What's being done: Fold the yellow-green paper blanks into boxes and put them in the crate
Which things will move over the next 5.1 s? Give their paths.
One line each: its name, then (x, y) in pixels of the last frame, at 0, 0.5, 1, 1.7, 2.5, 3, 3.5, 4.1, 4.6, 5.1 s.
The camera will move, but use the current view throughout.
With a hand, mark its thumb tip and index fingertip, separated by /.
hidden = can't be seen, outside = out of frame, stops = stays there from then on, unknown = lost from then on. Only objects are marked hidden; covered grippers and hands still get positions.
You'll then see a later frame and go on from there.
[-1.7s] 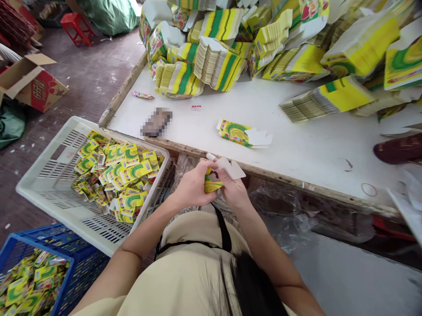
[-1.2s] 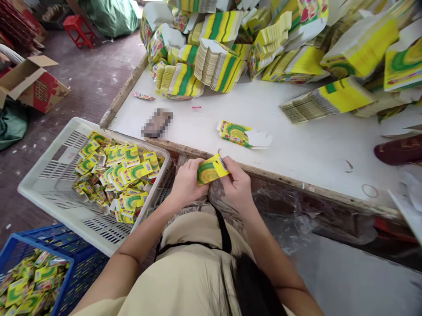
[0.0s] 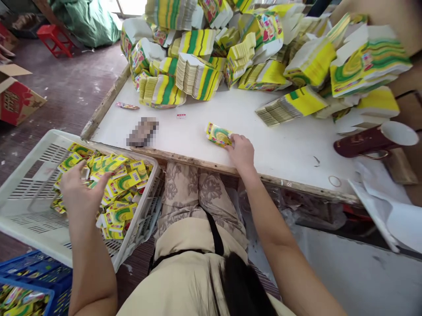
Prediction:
yellow-green paper box: (221, 135) (197, 148) (160, 176) (178, 167) (194, 177) (226, 175) (221, 192) (180, 186) stops
left hand: (112, 171)/(93, 159) (200, 181)/(195, 160) (173, 159)/(181, 159) (185, 164)/(190, 163) (202, 201)/(199, 166) (208, 185)/(200, 167) (210, 198)/(210, 170) (188, 191)/(190, 173) (180, 191)/(178, 175) (180, 191)/(176, 174)
right hand: (228, 144)/(229, 137) (208, 158)/(222, 146) (184, 192)/(188, 174) (196, 174)/(202, 174) (205, 182)/(196, 186) (219, 169)/(216, 159) (215, 175)/(200, 168) (185, 192)/(181, 172) (188, 187)/(182, 175) (182, 192)/(184, 171)

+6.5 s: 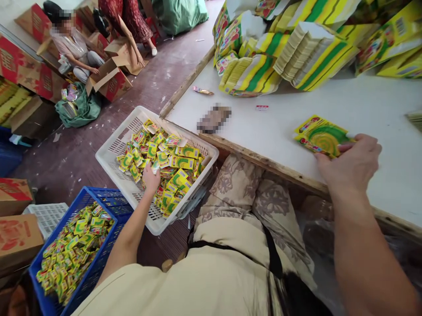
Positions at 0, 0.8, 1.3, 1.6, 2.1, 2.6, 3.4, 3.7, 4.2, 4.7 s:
yellow-green paper box: (325, 139) (326, 138) (326, 138) (325, 138) (329, 136) (326, 141) (286, 146) (253, 160) (264, 169) (266, 182)
white plastic crate of boxes: (157, 165) (157, 165) (158, 169) (166, 169) (158, 157) (157, 162) (152, 171) stops
left hand: (159, 170)/(153, 164) (162, 179)/(159, 175) (186, 197)/(183, 197) (189, 199)/(185, 201) (183, 189)/(178, 191) (185, 188)/(181, 190) (221, 191)/(214, 168) (238, 149)/(256, 146) (264, 166)/(260, 158) (273, 204)/(270, 161)

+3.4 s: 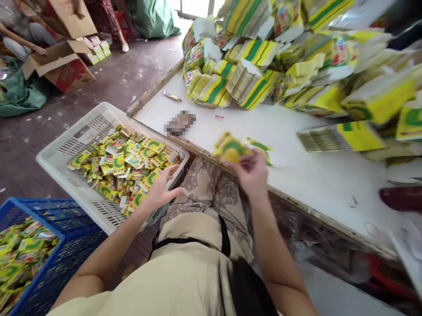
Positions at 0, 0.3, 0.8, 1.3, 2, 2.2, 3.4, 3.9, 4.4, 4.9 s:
yellow-green paper box: (232, 150) (208, 160) (216, 168) (217, 178) (217, 180) (215, 179) (211, 182) (189, 172) hidden hidden
left hand: (184, 189)/(179, 169) (196, 150)/(211, 149) (215, 164)/(215, 159) (222, 195)/(221, 162) (221, 190)/(219, 167) (214, 190)/(213, 169) (208, 192)/(211, 176) (185, 183)/(184, 165) (201, 193)/(202, 177) (220, 217)/(223, 198)
right hand: (229, 163)/(245, 153) (209, 175)/(220, 161) (219, 181)/(221, 175) (227, 183)/(219, 182) (227, 176)/(220, 162) (220, 176)/(210, 166) (216, 190)/(211, 184) (224, 176)/(231, 156) (257, 157)/(262, 152) (256, 154)/(266, 151)

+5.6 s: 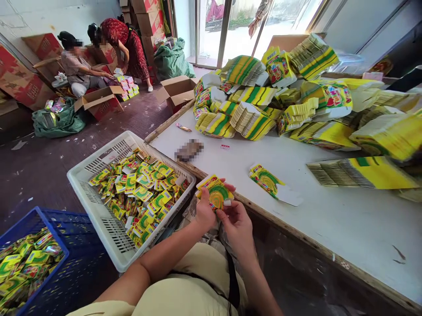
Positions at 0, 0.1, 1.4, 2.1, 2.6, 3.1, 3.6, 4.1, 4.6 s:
yellow-green paper box: (216, 192) (214, 194) (226, 200) (239, 210) (235, 220) (228, 205) (225, 201) hidden hidden
yellow-green paper box: (269, 183) (269, 183) (269, 183) (269, 183) (269, 183) (269, 183) (269, 183) (268, 178) (259, 179)
left hand: (203, 184)/(223, 181) (203, 185)/(224, 183) (222, 193)/(225, 194) (240, 232)/(237, 202) (234, 232)/(240, 209) (227, 216)/(229, 197) (219, 211)/(223, 193) (188, 185)/(183, 172) (232, 216)/(232, 192)
right hand: (218, 209)/(225, 205) (218, 212)/(224, 209) (232, 211)/(231, 209) (248, 211)/(264, 195) (232, 215)/(238, 194) (233, 216)/(234, 197) (224, 209)/(232, 192) (270, 188)/(273, 183) (254, 192)/(275, 188)

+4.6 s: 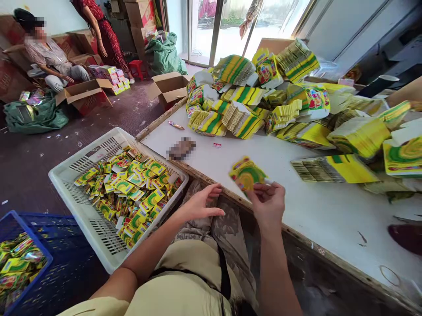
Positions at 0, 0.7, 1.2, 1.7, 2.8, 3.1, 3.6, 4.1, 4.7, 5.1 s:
yellow-green paper box: (249, 176) (203, 197) (196, 195) (203, 194) (229, 216) (229, 216) (228, 205) (224, 206) (222, 206) hidden
left hand: (224, 213)/(224, 190) (199, 191)/(212, 189) (193, 183)/(201, 186) (212, 194)/(205, 188) (234, 232)/(234, 200) (226, 229)/(233, 204) (220, 217)/(221, 196) (221, 219)/(222, 199) (218, 217)/(220, 196) (157, 181)/(148, 166)
right hand: (245, 189)/(263, 185) (211, 213)/(216, 202) (202, 215)/(211, 204) (208, 211)/(209, 206) (231, 206)/(229, 192) (234, 205)/(229, 192) (230, 210)/(233, 192) (227, 213)/(224, 205) (219, 211)/(229, 196) (252, 176)/(257, 176)

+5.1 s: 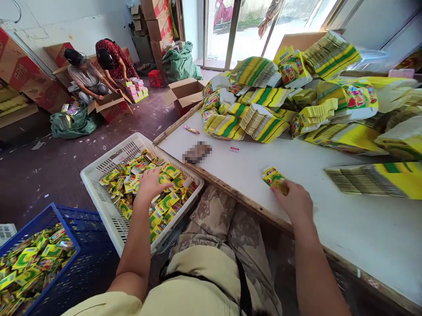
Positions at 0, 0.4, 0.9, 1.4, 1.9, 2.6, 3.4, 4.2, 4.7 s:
yellow-green paper box: (276, 181) (280, 181) (277, 180) (279, 180) (282, 183) (258, 182) (221, 199) (240, 198) (250, 214)
left hand: (173, 182)/(165, 167) (195, 190)/(192, 176) (193, 189)/(192, 176) (194, 189)/(193, 176) (197, 192)/(197, 180) (236, 210)/(236, 188) (220, 186)/(221, 188) (237, 196)/(231, 177) (247, 234)/(240, 204)
right hand: (276, 183)/(282, 183) (277, 187)/(283, 186) (281, 191)/(285, 187) (282, 190)/(289, 189) (280, 190)/(298, 192) (259, 192)/(274, 192) (222, 219)/(225, 208) (257, 215)/(251, 211) (256, 218)/(274, 202)

